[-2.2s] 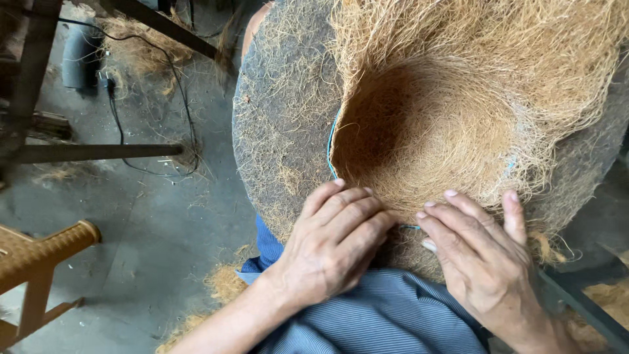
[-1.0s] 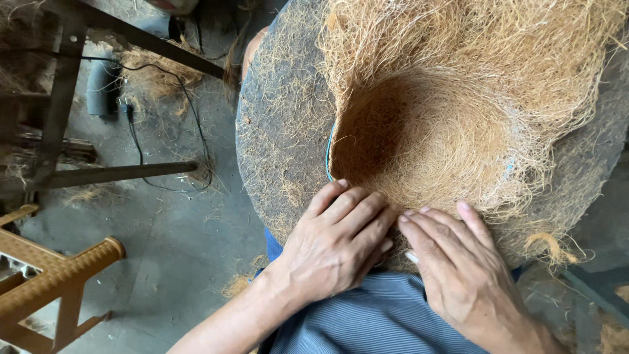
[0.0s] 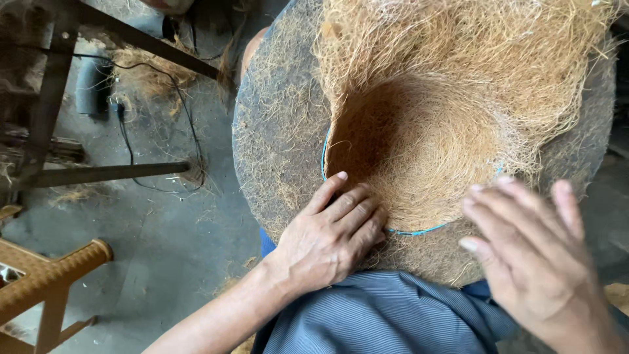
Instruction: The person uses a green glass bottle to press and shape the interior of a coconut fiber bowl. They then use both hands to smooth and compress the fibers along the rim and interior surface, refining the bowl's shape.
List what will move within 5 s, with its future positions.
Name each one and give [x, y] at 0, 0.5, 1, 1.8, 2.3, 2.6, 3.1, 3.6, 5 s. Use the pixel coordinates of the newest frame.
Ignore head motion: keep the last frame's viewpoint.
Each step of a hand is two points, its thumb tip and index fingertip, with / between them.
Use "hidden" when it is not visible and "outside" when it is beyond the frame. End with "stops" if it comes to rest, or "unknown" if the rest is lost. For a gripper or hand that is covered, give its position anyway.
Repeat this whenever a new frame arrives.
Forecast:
coconut fiber bowl: [430, 126] [428, 123] [427, 131] [445, 123] [432, 126] [429, 121] [447, 148] [434, 143] [428, 136]
round gray molding board: [294, 134] [294, 134] [294, 134] [294, 134] [295, 148] [303, 139] [297, 141] stops
left hand: [384, 236]/[387, 213] [391, 246]/[403, 220] [353, 244]/[353, 202] [351, 229]/[351, 201] [276, 200]/[230, 160] [262, 153]/[235, 106] [314, 110]/[342, 60] [408, 234]/[385, 234] [388, 261]/[391, 230]
right hand: [460, 240]/[461, 208] [425, 239]/[420, 217] [420, 252]/[423, 218] [365, 160]/[352, 161] [615, 131]/outside [566, 166]/[582, 145] [515, 262]/[526, 250] [426, 246]/[419, 232] [423, 216]/[424, 209]

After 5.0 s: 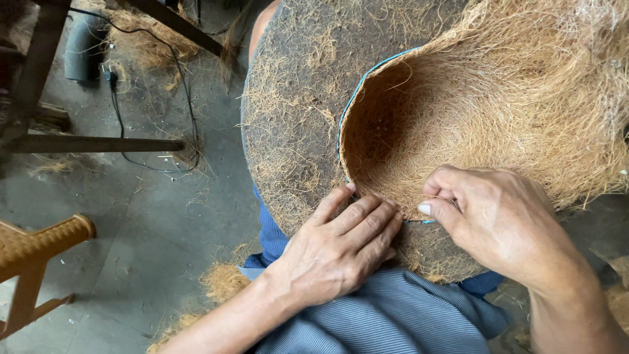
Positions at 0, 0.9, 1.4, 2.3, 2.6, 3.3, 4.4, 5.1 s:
left hand: [396, 251]/[401, 220] [412, 248]/[421, 210] [415, 249]/[421, 209] [413, 243]/[415, 209] [373, 243]/[393, 223] [410, 246]/[425, 217] [407, 236]/[423, 210] [405, 246]/[417, 210]
right hand: [430, 209]/[432, 202] [466, 241]/[468, 202] [464, 207]/[464, 208] [429, 236]/[424, 208] [433, 231]/[425, 211] [433, 230]/[425, 211] [436, 227]/[429, 215] [413, 242]/[410, 209]

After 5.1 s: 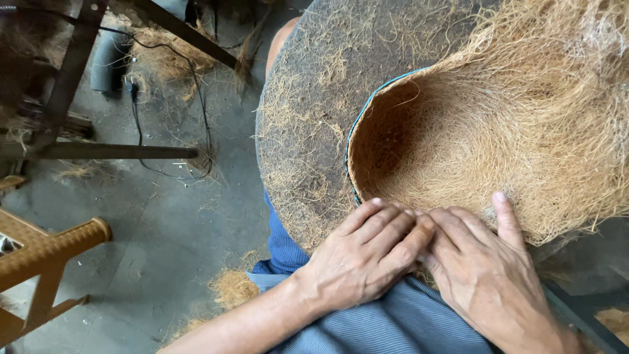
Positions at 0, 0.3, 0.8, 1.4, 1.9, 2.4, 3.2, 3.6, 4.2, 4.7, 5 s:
coconut fiber bowl: [460, 138] [460, 141] [461, 140] [465, 140] [466, 137] [466, 140] [425, 141] [422, 144] [436, 143] [454, 139] [452, 135]
left hand: [413, 260]/[425, 225] [384, 249]/[388, 212] [387, 242]/[396, 217] [378, 255]/[386, 190] [369, 254]/[382, 187] [334, 172]/[338, 155] [321, 172]/[332, 163] [315, 173]/[336, 162] [342, 192]/[362, 176] [354, 196]/[361, 176] [412, 244]/[425, 224]
right hand: [421, 256]/[418, 224] [415, 255]/[415, 213] [419, 254]/[402, 213] [387, 250]/[386, 196] [373, 248]/[366, 190] [357, 238]/[369, 165] [369, 230]/[362, 185] [370, 235]/[369, 193] [368, 219]/[362, 204] [532, 248]/[538, 212] [490, 256]/[504, 218]

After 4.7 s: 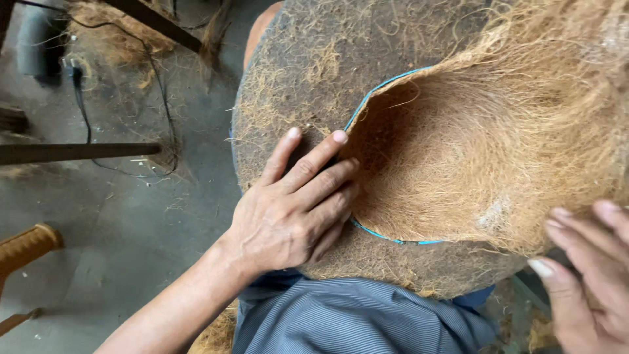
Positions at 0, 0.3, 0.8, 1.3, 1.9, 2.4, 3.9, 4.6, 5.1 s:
left hand: [350, 212]/[357, 187] [418, 268]/[429, 243] [438, 268]/[462, 239] [444, 267]/[464, 234] [444, 265]/[477, 231] [461, 277]/[488, 241] [453, 274]/[479, 236] [444, 263]/[451, 231] [442, 263]/[449, 231]
right hand: [531, 261]/[537, 224] [487, 268]/[502, 229] [501, 266]/[517, 233] [517, 243]/[517, 229] [510, 223]/[517, 229] [503, 215]/[518, 226] [518, 212]/[526, 221] [503, 249]/[480, 239] [497, 232]/[478, 231]

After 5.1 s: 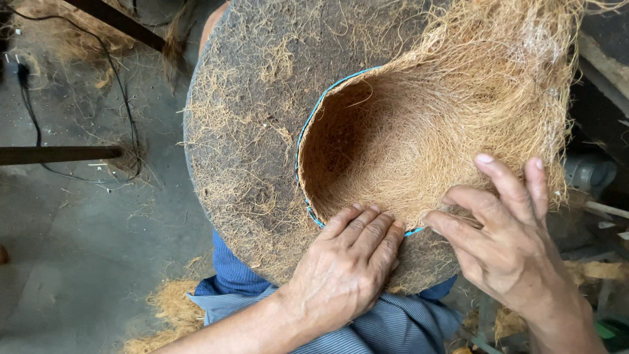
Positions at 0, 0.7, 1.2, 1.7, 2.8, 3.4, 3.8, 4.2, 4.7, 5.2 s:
left hand: [396, 256]/[403, 225] [393, 256]/[403, 225] [389, 256]/[407, 222] [391, 256]/[403, 228] [400, 252]/[414, 220] [404, 252]/[417, 216] [406, 257]/[419, 217] [414, 258]/[435, 212] [419, 256]/[440, 212] [427, 272]/[440, 211]
right hand: [448, 224]/[431, 224] [434, 224]/[425, 200] [431, 220]/[423, 192] [432, 220]/[424, 190] [448, 228]/[437, 197] [448, 201]/[443, 204] [448, 208]/[450, 195] [506, 225]/[524, 207] [480, 206]/[495, 207] [489, 238]/[509, 214]

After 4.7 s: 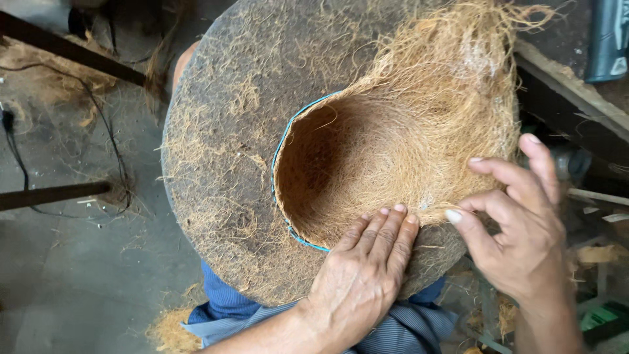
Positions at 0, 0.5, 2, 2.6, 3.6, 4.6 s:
left hand: [399, 263]/[414, 219] [411, 277]/[415, 218] [414, 278]/[418, 220] [417, 276]/[448, 234] [425, 287]/[449, 221] [423, 280]/[446, 219]
right hand: [450, 210]/[465, 209] [462, 239]/[477, 214] [502, 222]/[497, 204] [504, 208]/[499, 204] [482, 207]/[477, 201] [453, 201]/[464, 217]

